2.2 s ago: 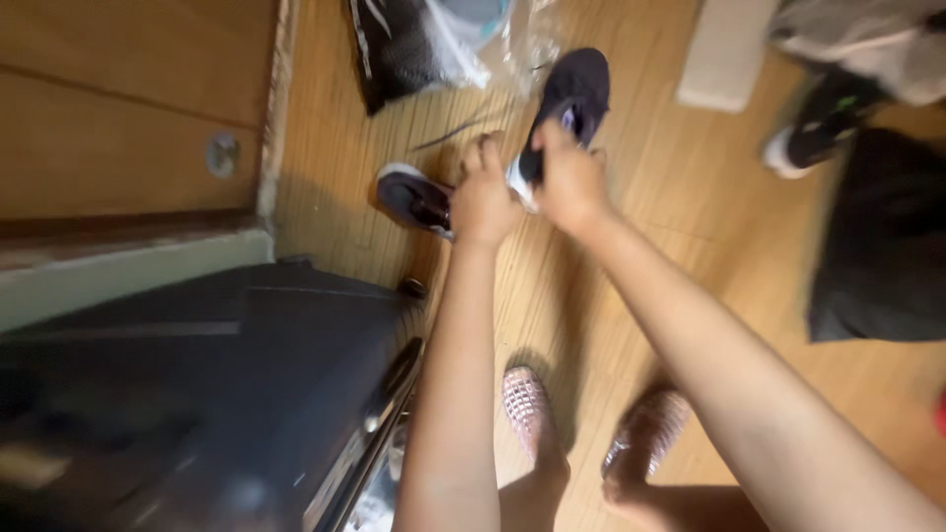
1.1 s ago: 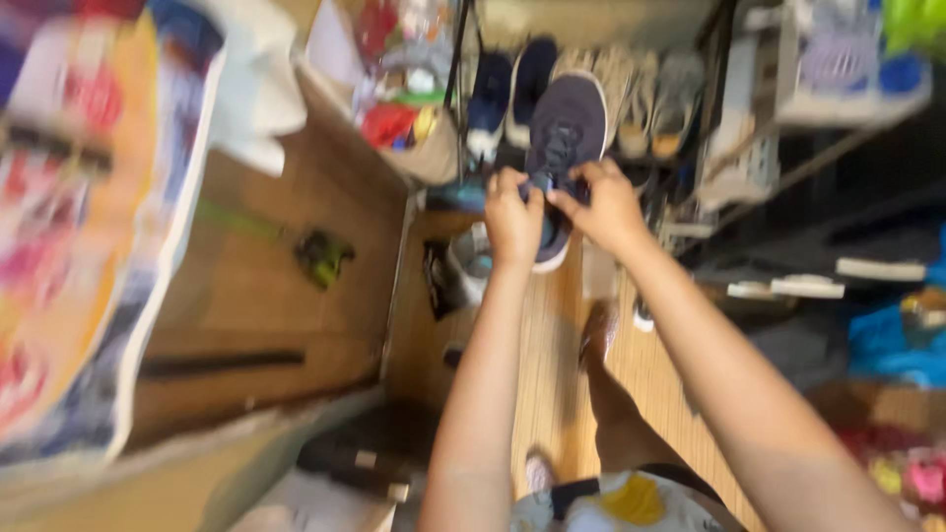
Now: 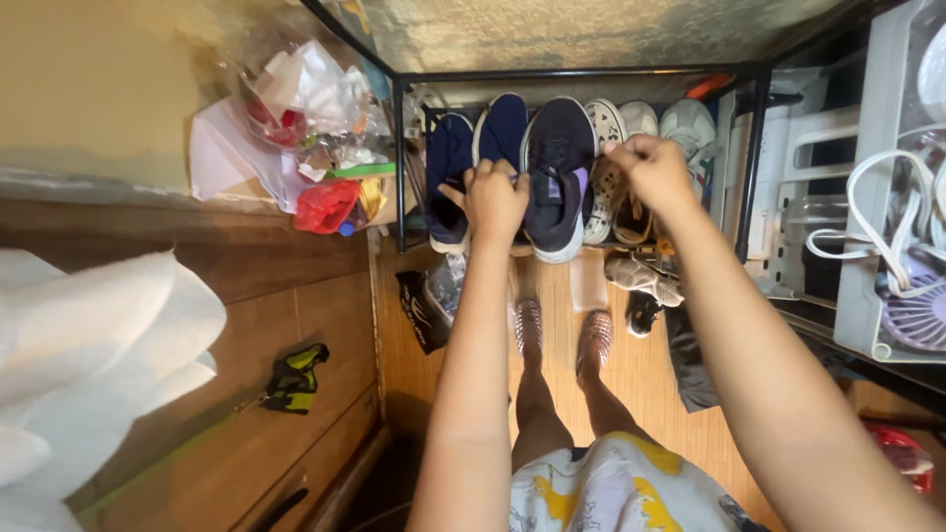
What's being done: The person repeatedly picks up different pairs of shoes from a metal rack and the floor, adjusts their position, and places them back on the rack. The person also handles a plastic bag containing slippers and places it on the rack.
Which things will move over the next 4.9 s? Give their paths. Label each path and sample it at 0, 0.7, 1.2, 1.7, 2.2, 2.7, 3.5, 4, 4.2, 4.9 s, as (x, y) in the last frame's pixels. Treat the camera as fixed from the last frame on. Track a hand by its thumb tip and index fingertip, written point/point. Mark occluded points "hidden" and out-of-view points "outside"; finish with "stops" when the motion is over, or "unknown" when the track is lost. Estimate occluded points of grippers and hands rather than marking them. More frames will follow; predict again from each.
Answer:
left hand: (523, 176)/(513, 178) (530, 127)/(500, 118) (536, 131)/(541, 136) (533, 184)/(528, 170) (538, 187)/(538, 175) (549, 184)/(544, 175) (536, 179)/(533, 171) (535, 181)/(532, 171) (529, 177)/(532, 172) (540, 178)/(536, 179)
right hand: (608, 147)/(615, 160) (587, 142)/(584, 117) (565, 160)/(559, 143) (579, 150)/(581, 143) (557, 178)/(559, 172) (557, 176)/(559, 169) (548, 180)/(552, 172) (545, 180)/(559, 172) (546, 179)/(556, 172) (552, 177)/(556, 167)

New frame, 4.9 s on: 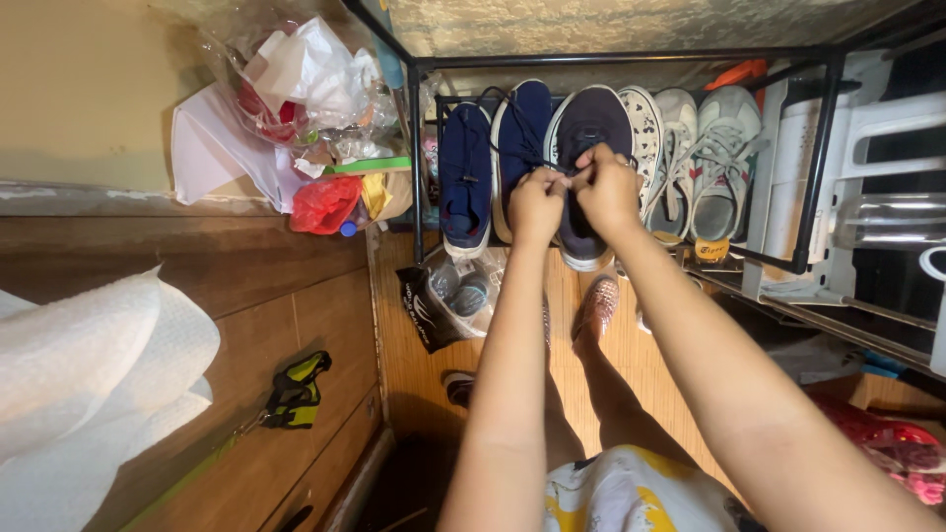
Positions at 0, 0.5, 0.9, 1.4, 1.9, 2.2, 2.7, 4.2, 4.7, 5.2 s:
dark purple sneaker: (588, 168) (587, 169) (582, 165) (594, 180) (590, 164) (582, 189) (584, 172) (597, 162) stops
left hand: (562, 178)/(558, 178) (552, 175)/(548, 177) (471, 144)/(479, 148) (575, 181)/(566, 176) (498, 182)/(483, 188) (521, 139)/(528, 142) (495, 112)/(507, 116) (608, 184)/(609, 176) (614, 180)/(613, 182) (619, 185)/(616, 182)
right hand: (577, 178)/(582, 167) (567, 187)/(567, 169) (559, 192)/(569, 174) (554, 147)/(548, 142) (565, 168)/(568, 155) (551, 155)/(549, 148) (586, 184)/(586, 162) (635, 178)/(631, 172) (631, 181)/(629, 173) (632, 182)/(624, 177)

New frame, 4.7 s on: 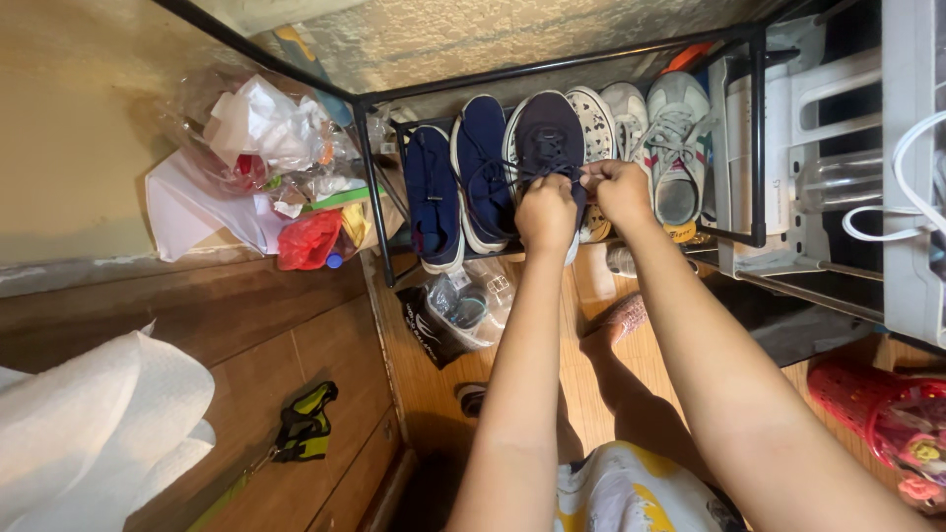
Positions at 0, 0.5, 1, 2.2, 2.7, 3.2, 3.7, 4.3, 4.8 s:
dark purple sneaker: (545, 166) (541, 164) (545, 163) (546, 166) (540, 175) (539, 176) (545, 178) (541, 171) (480, 145)
left hand: (563, 182)/(563, 184) (569, 186)/(565, 183) (567, 186)/(560, 181) (572, 195)/(561, 164) (567, 195)/(481, 177) (557, 194)/(510, 179) (511, 179)/(508, 182) (544, 204)/(526, 196) (465, 190)/(431, 190)
right hand: (583, 179)/(581, 171) (584, 180)/(576, 176) (582, 183)/(575, 178) (594, 155)/(591, 151) (589, 184)/(611, 172) (600, 96)/(595, 116) (578, 157)/(574, 143) (562, 191)/(583, 179) (531, 172)/(553, 141)

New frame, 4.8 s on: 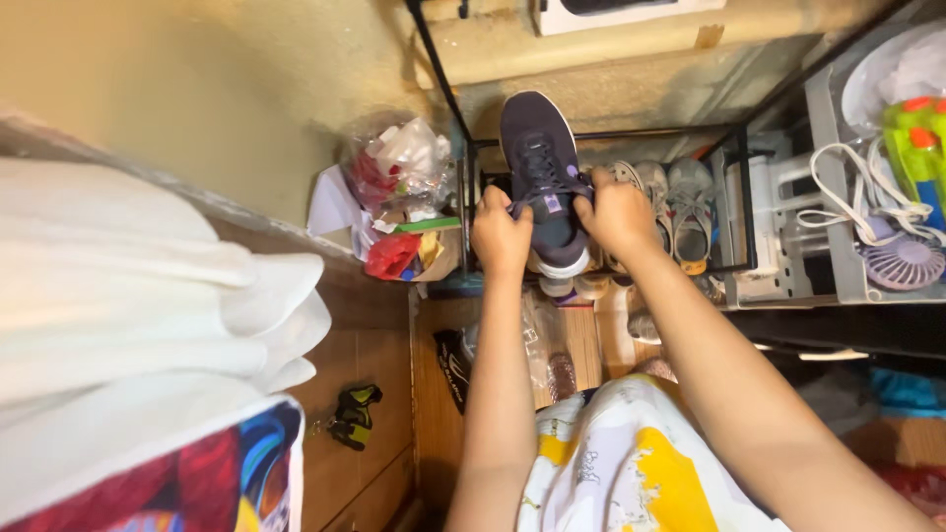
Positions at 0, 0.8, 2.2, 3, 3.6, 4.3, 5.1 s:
dark purple sneaker: (545, 180) (580, 220) (604, 222) (609, 217) (585, 207) (586, 207) (578, 232)
left hand: (531, 209)/(508, 205) (599, 206)/(589, 216) (626, 168)/(624, 161) (626, 155)/(627, 173) (559, 173)/(555, 174) (567, 186)/(560, 183) (576, 226)/(563, 228)
right hand: (578, 202)/(594, 185) (615, 197)/(612, 188) (640, 189)/(635, 178) (653, 159)/(644, 167) (634, 192)/(638, 189) (629, 224)/(624, 217) (599, 245)/(607, 242)

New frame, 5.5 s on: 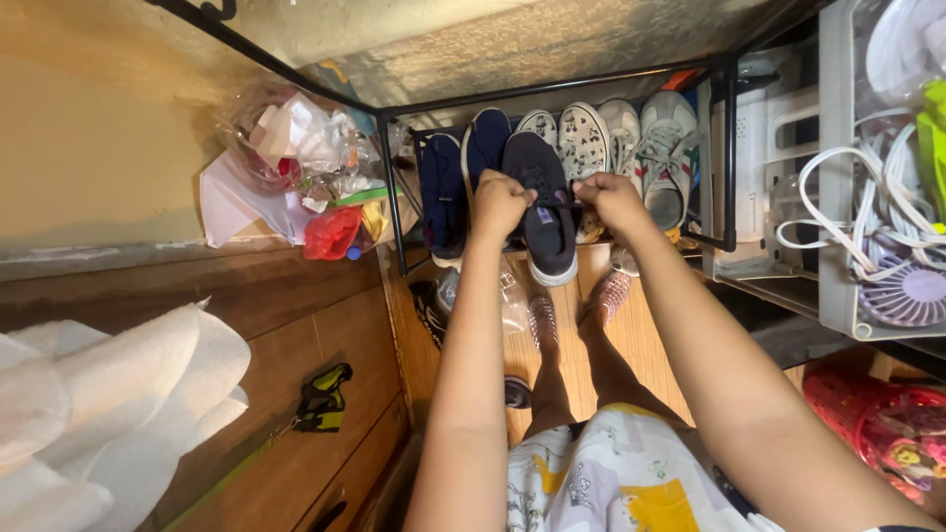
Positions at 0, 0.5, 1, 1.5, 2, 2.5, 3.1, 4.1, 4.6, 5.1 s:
left hand: (533, 195)/(522, 196) (527, 190)/(522, 190) (547, 196)/(548, 189) (546, 181)/(541, 179) (544, 187)/(542, 187) (525, 191)/(533, 187) (505, 207)/(481, 179) (552, 497)/(543, 497) (541, 420)/(532, 415) (532, 386)/(522, 391)
right hand: (572, 190)/(575, 200) (564, 169)/(557, 178) (552, 191)/(555, 181) (549, 197)/(556, 185) (559, 188)/(561, 171) (545, 187)/(553, 185) (571, 193)/(586, 179) (597, 468)/(593, 460) (563, 414)/(553, 406) (558, 398)/(544, 393)

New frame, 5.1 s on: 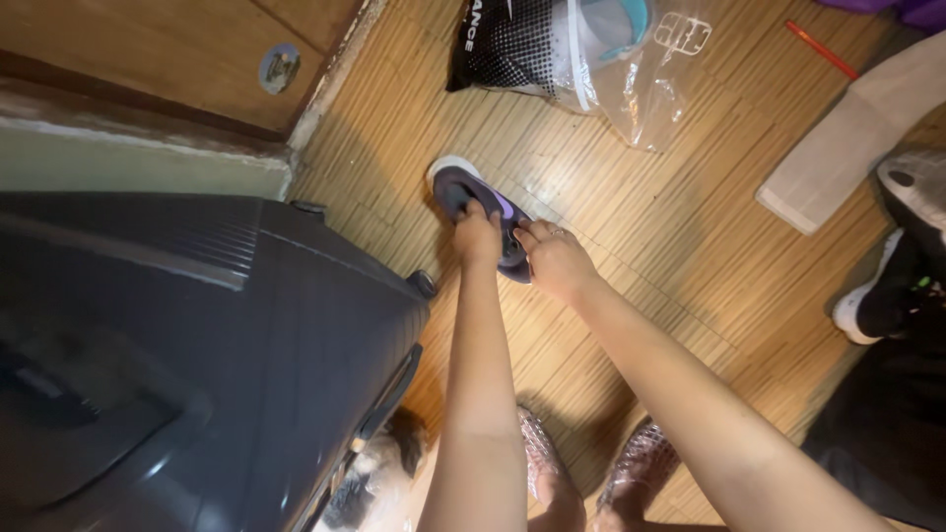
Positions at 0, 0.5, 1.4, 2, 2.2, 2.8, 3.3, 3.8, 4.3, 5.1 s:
dark purple sneaker: (486, 216) (505, 296) hidden hidden hidden hidden hidden hidden outside outside
left hand: (500, 216)/(477, 210) (544, 352)/(536, 336) unknown
right hand: (533, 260)/(520, 232) (596, 309)/(557, 270) unknown

